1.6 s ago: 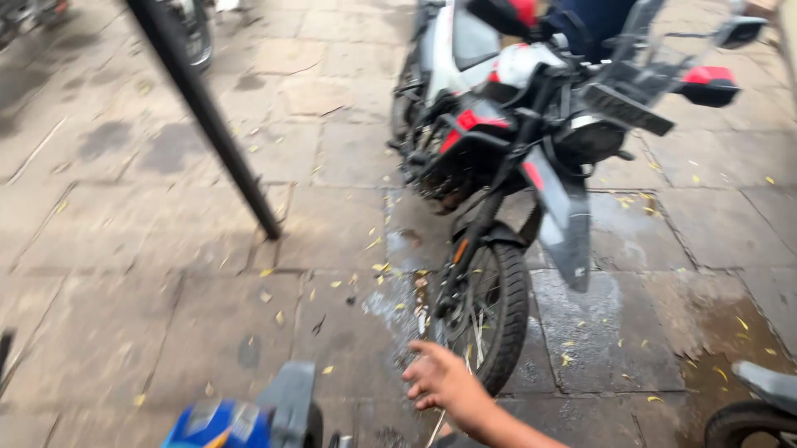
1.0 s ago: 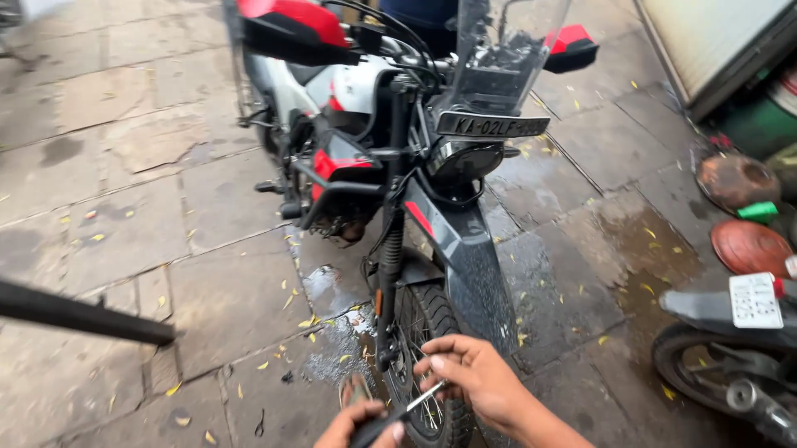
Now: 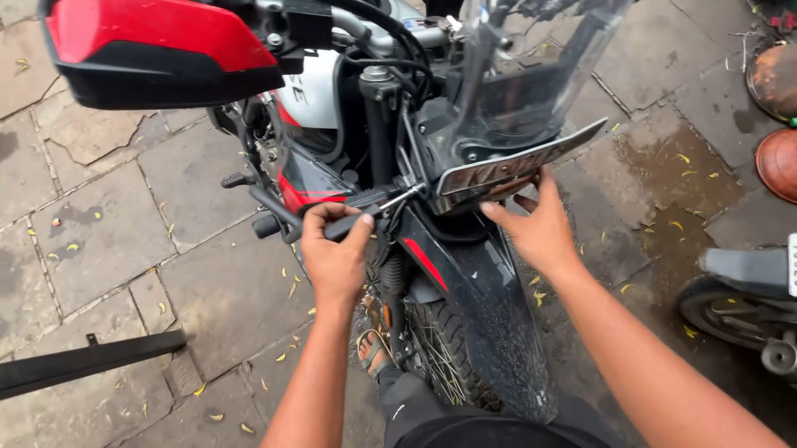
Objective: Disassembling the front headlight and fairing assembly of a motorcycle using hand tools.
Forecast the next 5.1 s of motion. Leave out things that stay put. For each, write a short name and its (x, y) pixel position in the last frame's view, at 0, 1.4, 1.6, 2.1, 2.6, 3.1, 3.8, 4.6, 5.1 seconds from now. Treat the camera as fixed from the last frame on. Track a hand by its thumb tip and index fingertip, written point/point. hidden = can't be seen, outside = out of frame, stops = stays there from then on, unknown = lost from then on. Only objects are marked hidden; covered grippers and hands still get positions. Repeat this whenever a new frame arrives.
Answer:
black-handled screwdriver: (367, 214) (373, 205) (382, 199) (375, 197) (379, 197) stops
left hand: (368, 218)/(347, 212) (369, 216)/(341, 203) (360, 194)/(349, 231) (364, 200)/(343, 198) (364, 205)/(340, 199) (364, 213)/(340, 193) (347, 196)/(342, 225) (361, 197)/(340, 217) (358, 189)/(338, 200)
right hand: (486, 208)/(537, 162) (493, 201)/(540, 158) (496, 199)/(543, 158) (492, 200)/(538, 162) (494, 202)/(546, 161) (495, 203)/(548, 162) (496, 203)/(543, 164) (500, 201)/(542, 162) (502, 197)/(544, 158)

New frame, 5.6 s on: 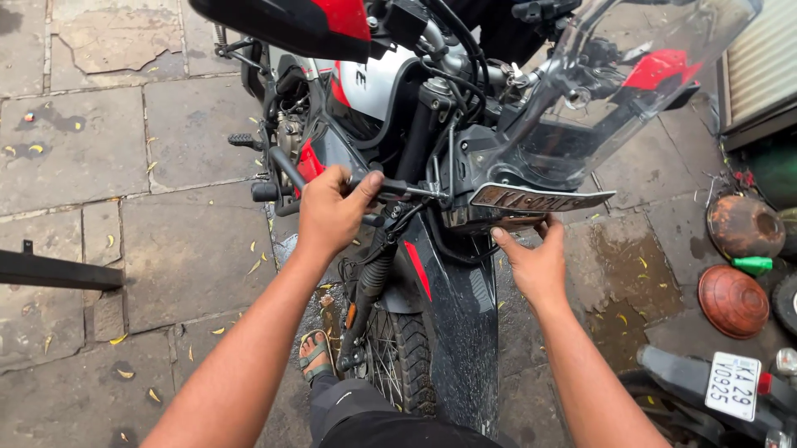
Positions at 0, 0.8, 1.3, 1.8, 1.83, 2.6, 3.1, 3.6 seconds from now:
black-handled screwdriver: (396, 187) (393, 191) (391, 192) (390, 188) (389, 188) (379, 183) (375, 180) (386, 187)
left hand: (377, 183)/(370, 179) (439, 196)/(436, 182) (448, 200)/(442, 195) (446, 199)/(440, 194) (446, 198)/(439, 195) (437, 181)/(423, 189) (429, 173)/(416, 182) (390, 183)/(392, 202)
right hand: (495, 232)/(543, 211) (496, 235)/(545, 217) (497, 236)/(554, 219) (495, 235)/(548, 218) (495, 235)/(547, 219) (490, 226)/(539, 206) (488, 220)/(539, 200) (480, 223)/(531, 204)

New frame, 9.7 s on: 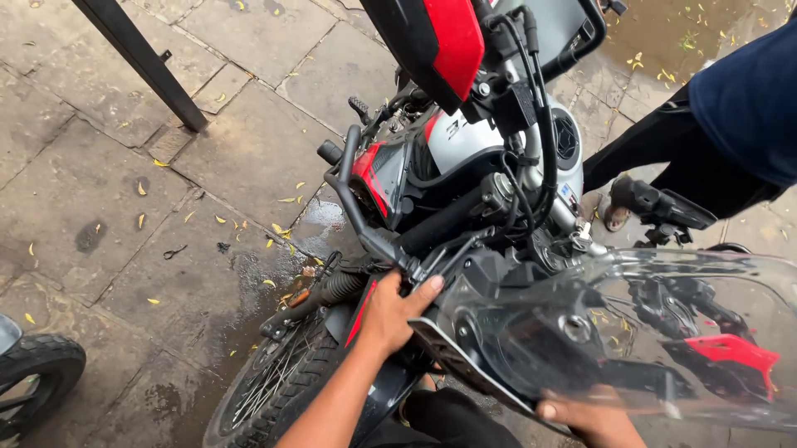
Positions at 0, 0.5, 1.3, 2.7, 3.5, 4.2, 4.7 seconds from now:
left hand: (439, 282)/(425, 276) (449, 277)/(415, 292) (453, 284)/(420, 290) (415, 312)/(478, 320) (414, 309)/(432, 292) (404, 309)/(433, 294) (412, 310)/(435, 297)
right hand: (550, 406)/(551, 396) (575, 377)/(570, 375) (552, 374)/(544, 376) (580, 356)/(572, 318) (589, 360)/(581, 321) (604, 365)/(587, 336) (604, 370)/(589, 337)

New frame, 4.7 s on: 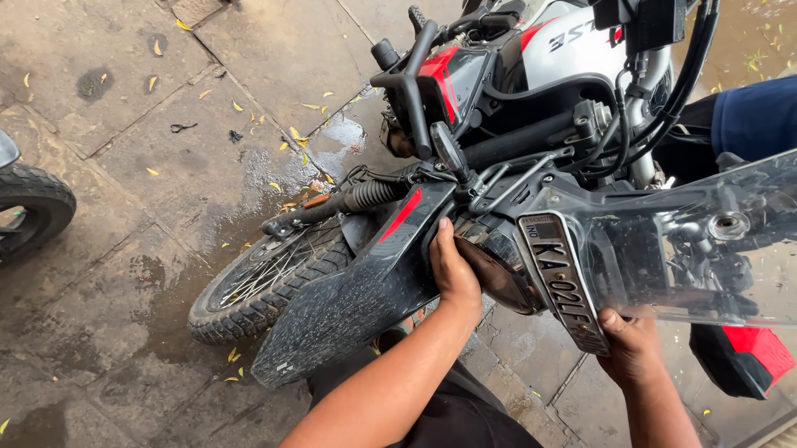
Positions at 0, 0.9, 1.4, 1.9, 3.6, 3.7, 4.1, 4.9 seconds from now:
left hand: (440, 222)/(458, 220) (435, 224)/(454, 217) (466, 226)/(449, 221) (455, 214)/(468, 229) unknown
right hand: (610, 314)/(594, 289) (598, 313)/(594, 276) (574, 323)/(562, 315) (510, 301)/(508, 288) (483, 326)/(489, 292) (477, 325)/(485, 292) (524, 360)/(558, 355) (510, 293)/(537, 293)

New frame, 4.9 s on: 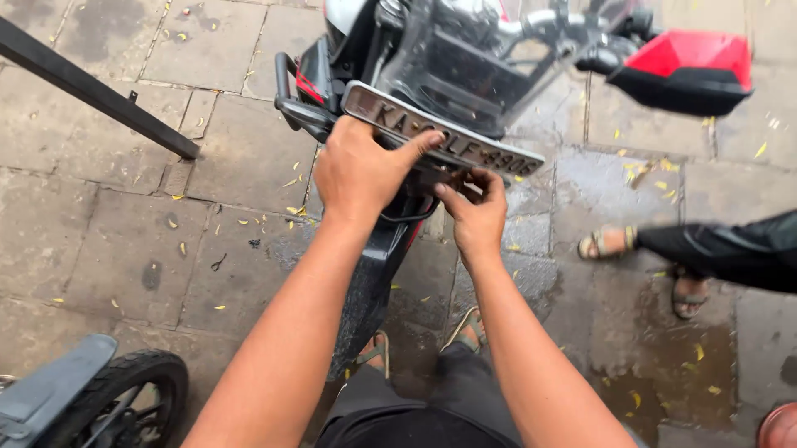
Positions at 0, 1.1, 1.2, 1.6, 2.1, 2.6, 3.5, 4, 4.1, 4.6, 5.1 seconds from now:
left hand: (442, 139)/(379, 133) (374, 163)/(351, 176) (380, 182)/(366, 192) (383, 170)/(380, 173) (398, 167)/(374, 174) (388, 176)/(360, 189) (368, 169)/(389, 185) (368, 170)/(385, 185) (368, 169)/(385, 188) (366, 168)/(388, 183) (357, 181)/(395, 184)
right hand: (440, 189)/(468, 174) (441, 189)/(459, 174) (444, 188)/(452, 179) (457, 177)/(465, 169) (467, 170)/(468, 164) (459, 172)/(457, 174) (449, 180)/(448, 186) (449, 186)/(451, 184) (451, 188)/(453, 183) (452, 180)/(449, 184) (472, 182)/(480, 189)

